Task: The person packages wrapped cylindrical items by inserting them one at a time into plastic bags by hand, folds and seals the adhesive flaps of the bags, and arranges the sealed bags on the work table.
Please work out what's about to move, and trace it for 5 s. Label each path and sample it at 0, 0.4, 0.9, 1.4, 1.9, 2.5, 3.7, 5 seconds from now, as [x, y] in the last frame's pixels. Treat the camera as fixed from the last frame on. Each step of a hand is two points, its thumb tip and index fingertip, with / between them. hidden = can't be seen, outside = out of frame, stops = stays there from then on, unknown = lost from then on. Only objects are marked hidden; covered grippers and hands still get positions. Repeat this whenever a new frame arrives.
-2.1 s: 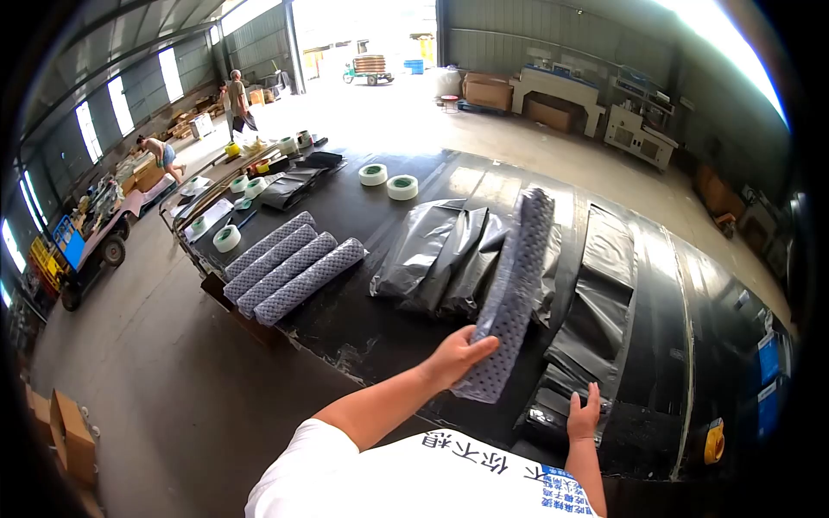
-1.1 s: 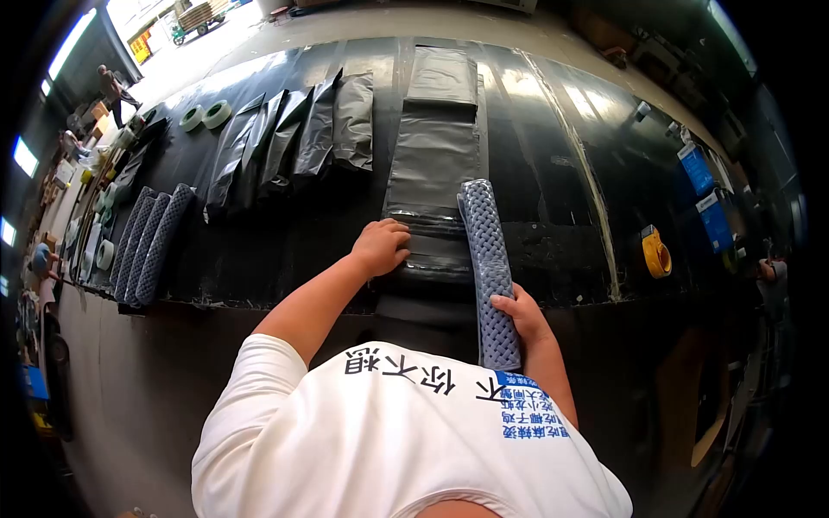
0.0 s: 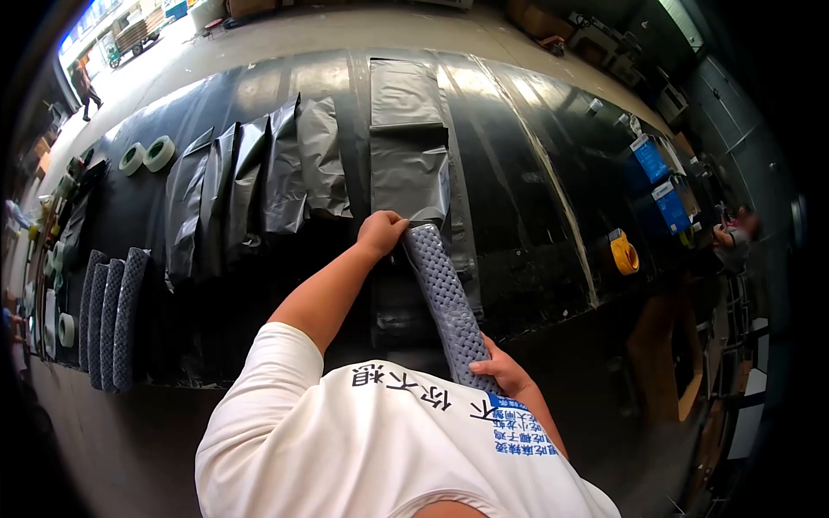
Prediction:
dark grey plastic mailer bag: [409, 179] [416, 184] [417, 173] [411, 175] [422, 183] [420, 206] [418, 223] [424, 222]
left hand: [407, 224]/[403, 226] [413, 232]/[408, 220] [403, 242]/[388, 225] [410, 273]/[411, 267] [415, 313]/[419, 292] [405, 318]/[409, 304] [401, 246]/[404, 256] [388, 160]/[388, 174]
right hand: [472, 369]/[464, 331] [480, 370]/[470, 331] [485, 351]/[476, 315] [461, 314]/[440, 290] [447, 296]/[436, 292] [436, 293]/[446, 269] [432, 310]/[436, 299] [446, 302]/[452, 283]

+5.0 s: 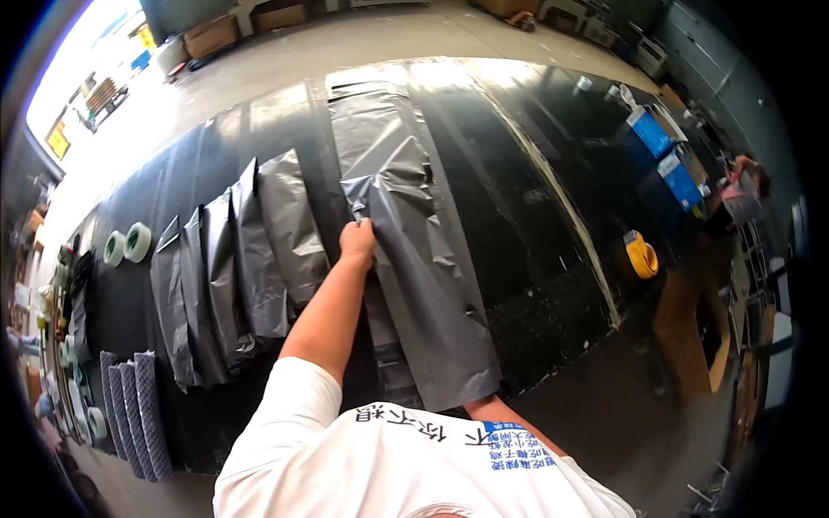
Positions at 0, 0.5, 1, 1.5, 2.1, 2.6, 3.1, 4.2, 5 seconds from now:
dark grey plastic mailer bag: [421, 278] [414, 283] [413, 264] [403, 235] [402, 245] [416, 244] [412, 244] [422, 276] [430, 315]
left hand: [368, 216]/[372, 230] [365, 210]/[365, 218] [367, 188]/[367, 199] [367, 172]/[365, 177] [383, 158]/[381, 149] [369, 184]/[360, 165] [360, 166]/[355, 164] [399, 357]/[422, 339] [408, 423]/[421, 378]
right hand: [454, 380]/[459, 358] [497, 388]/[499, 382] [426, 353]/[422, 320] [388, 190]/[385, 168] [386, 174]/[388, 164] [408, 156]/[409, 154] [413, 157]/[405, 146] [475, 318]/[465, 309] [452, 388]/[438, 378]

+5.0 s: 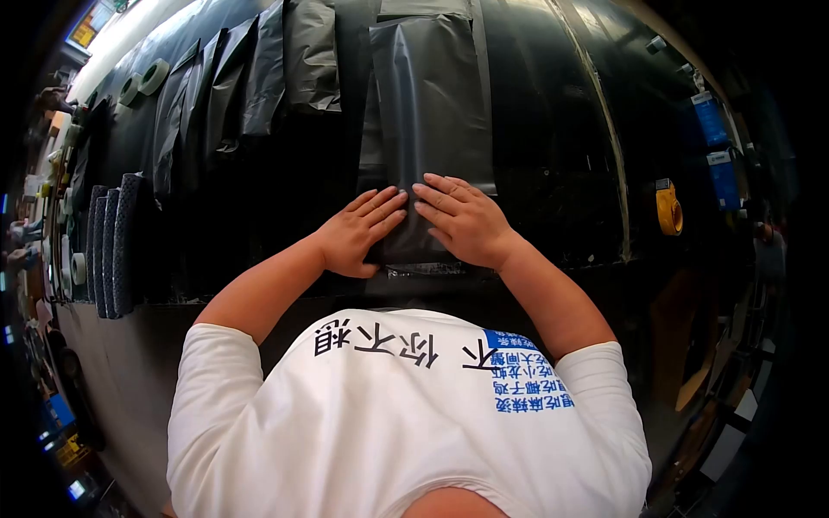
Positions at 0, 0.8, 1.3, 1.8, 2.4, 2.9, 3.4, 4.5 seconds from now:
dark grey plastic mailer bag: [430, 136] [429, 130] [429, 128] [431, 127] [428, 129] [427, 104] [427, 108] [427, 94]
left hand: [374, 264]/[402, 210] [384, 260]/[400, 212] [381, 259]/[400, 212] [376, 253]/[403, 215] [376, 246]/[404, 230] [394, 236]/[389, 218] [393, 238]/[401, 213] [397, 176]/[400, 165]
right hand: [434, 226]/[421, 208] [393, 272]/[394, 265] [497, 339]/[503, 334] [501, 231]/[480, 212] [477, 225]/[447, 216] [470, 212]/[462, 202] [470, 210]/[463, 201] [436, 160]/[457, 139]

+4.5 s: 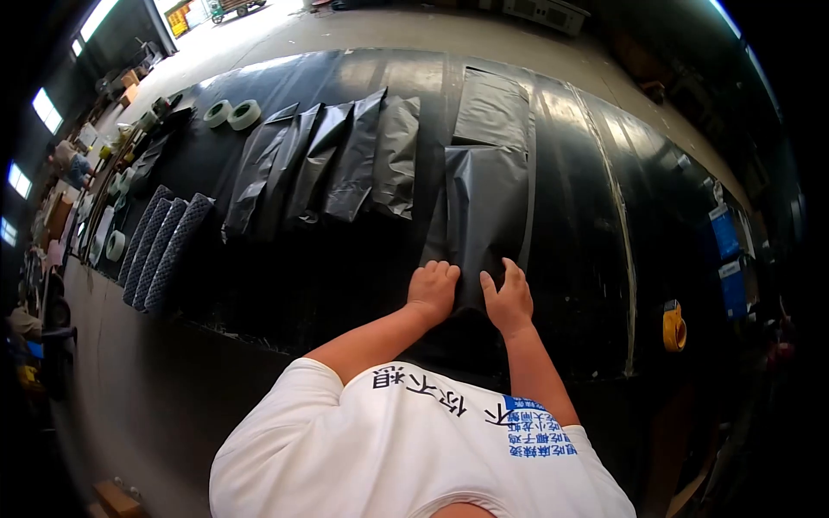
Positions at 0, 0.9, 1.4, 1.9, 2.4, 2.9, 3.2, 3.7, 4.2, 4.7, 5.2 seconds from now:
wrapped blue-grey rolled mat: [177, 253] [177, 253] [177, 253] [176, 250] [192, 277] [441, 260] [509, 331] [499, 347] [493, 338] [501, 336] [485, 325]
dark grey plastic mailer bag: [486, 223] [440, 162] [373, 134] [362, 143] stops
filled grey plastic mailer bag: [396, 157] [389, 142] [329, 140] [323, 148] stops
filled grey plastic mailer bag: [355, 158] [349, 152] [304, 154] [289, 154] stops
filled grey plastic mailer bag: [317, 163] [317, 163] [282, 168] [262, 162] stops
filled grey plastic mailer bag: [284, 171] [284, 171] [252, 177] [238, 169] stops
filled grey plastic mailer bag: [254, 172] [254, 172] [221, 179] [218, 170] stops
left hand: [448, 286]/[453, 278] [381, 195]/[385, 177] [331, 181]/[333, 168] [168, 282]/[157, 266] [196, 291]/[204, 290] [431, 327]/[436, 301] [459, 308]/[464, 291] [453, 272]/[457, 268] [461, 248]/[463, 242] [465, 298]/[462, 274] [456, 305]/[455, 285]
right hand: [482, 280]/[501, 265] [418, 193]/[460, 170] [344, 171]/[376, 146] [363, 148]/[374, 118] [455, 291]/[475, 262] [483, 314]/[496, 285] [506, 342]/[504, 320] [492, 392]/[524, 347] [490, 374]/[509, 335] [494, 332]/[501, 305] [469, 381]/[504, 344]

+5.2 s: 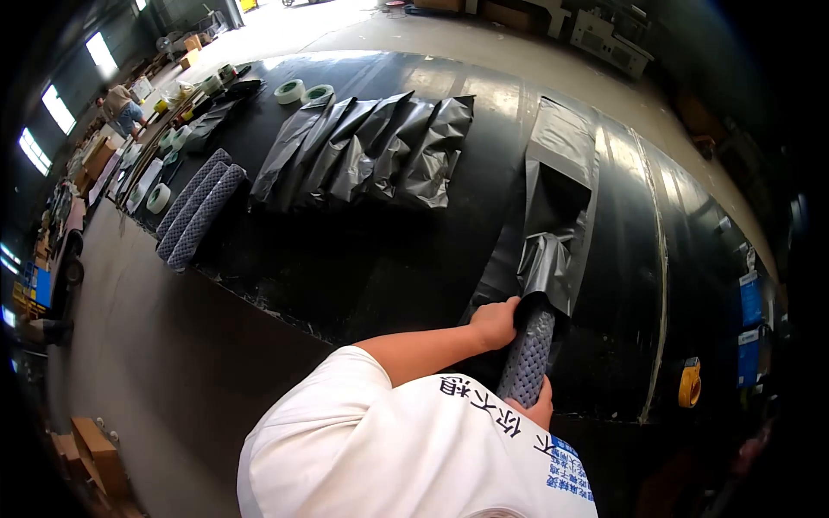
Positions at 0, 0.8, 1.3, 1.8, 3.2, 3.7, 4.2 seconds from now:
wrapped blue-grey rolled mat: [531, 350] [528, 398] [528, 378] [522, 421] hidden hidden hidden
dark grey plastic mailer bag: [551, 243] [547, 305] [542, 294] [531, 326] [534, 309] [540, 315] [537, 285]
left hand: [509, 326]/[511, 307] [503, 393]/[505, 372] [488, 377]/[493, 356] [491, 387]/[486, 376] [501, 376]/[492, 370] [506, 370]/[497, 374] [504, 368]/[495, 364]
right hand: [508, 401]/[545, 371] [523, 391]/[542, 374] [513, 379]/[566, 363] [508, 427]/[564, 392] [540, 390]/[558, 366] [547, 416]/[555, 389] [525, 377]/[537, 348]

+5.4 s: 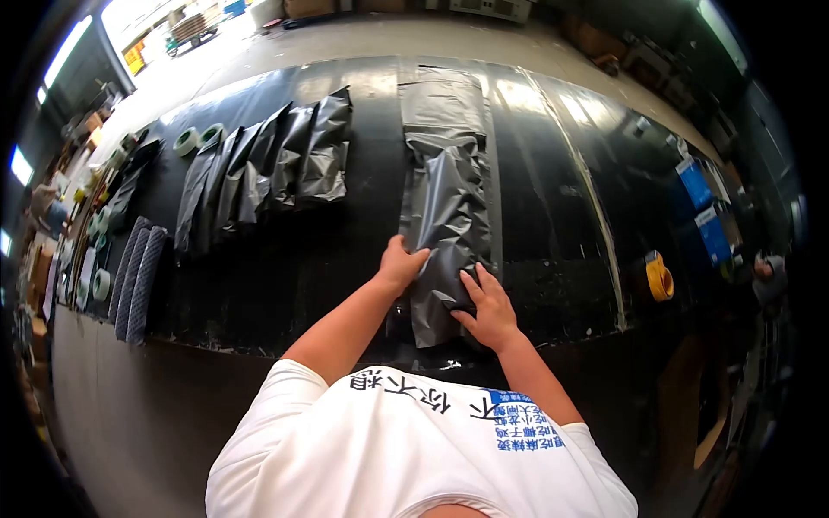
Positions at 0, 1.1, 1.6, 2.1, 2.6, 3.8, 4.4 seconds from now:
dark grey plastic mailer bag: [447, 237] [443, 195] [447, 200] [452, 177] [451, 192] [446, 238] [457, 246]
left hand: [426, 249]/[413, 241] [448, 142]/[438, 136] [422, 114]/[418, 117] [439, 81]/[445, 70] [428, 185]/[447, 169] [410, 216]/[401, 198] [426, 200]/[399, 166]
right hand: [456, 313]/[463, 274] [457, 171]/[456, 154] [436, 147]/[443, 147] [428, 144]/[431, 144] [488, 166]/[505, 152] [476, 192]/[485, 181] [493, 222]/[489, 207]

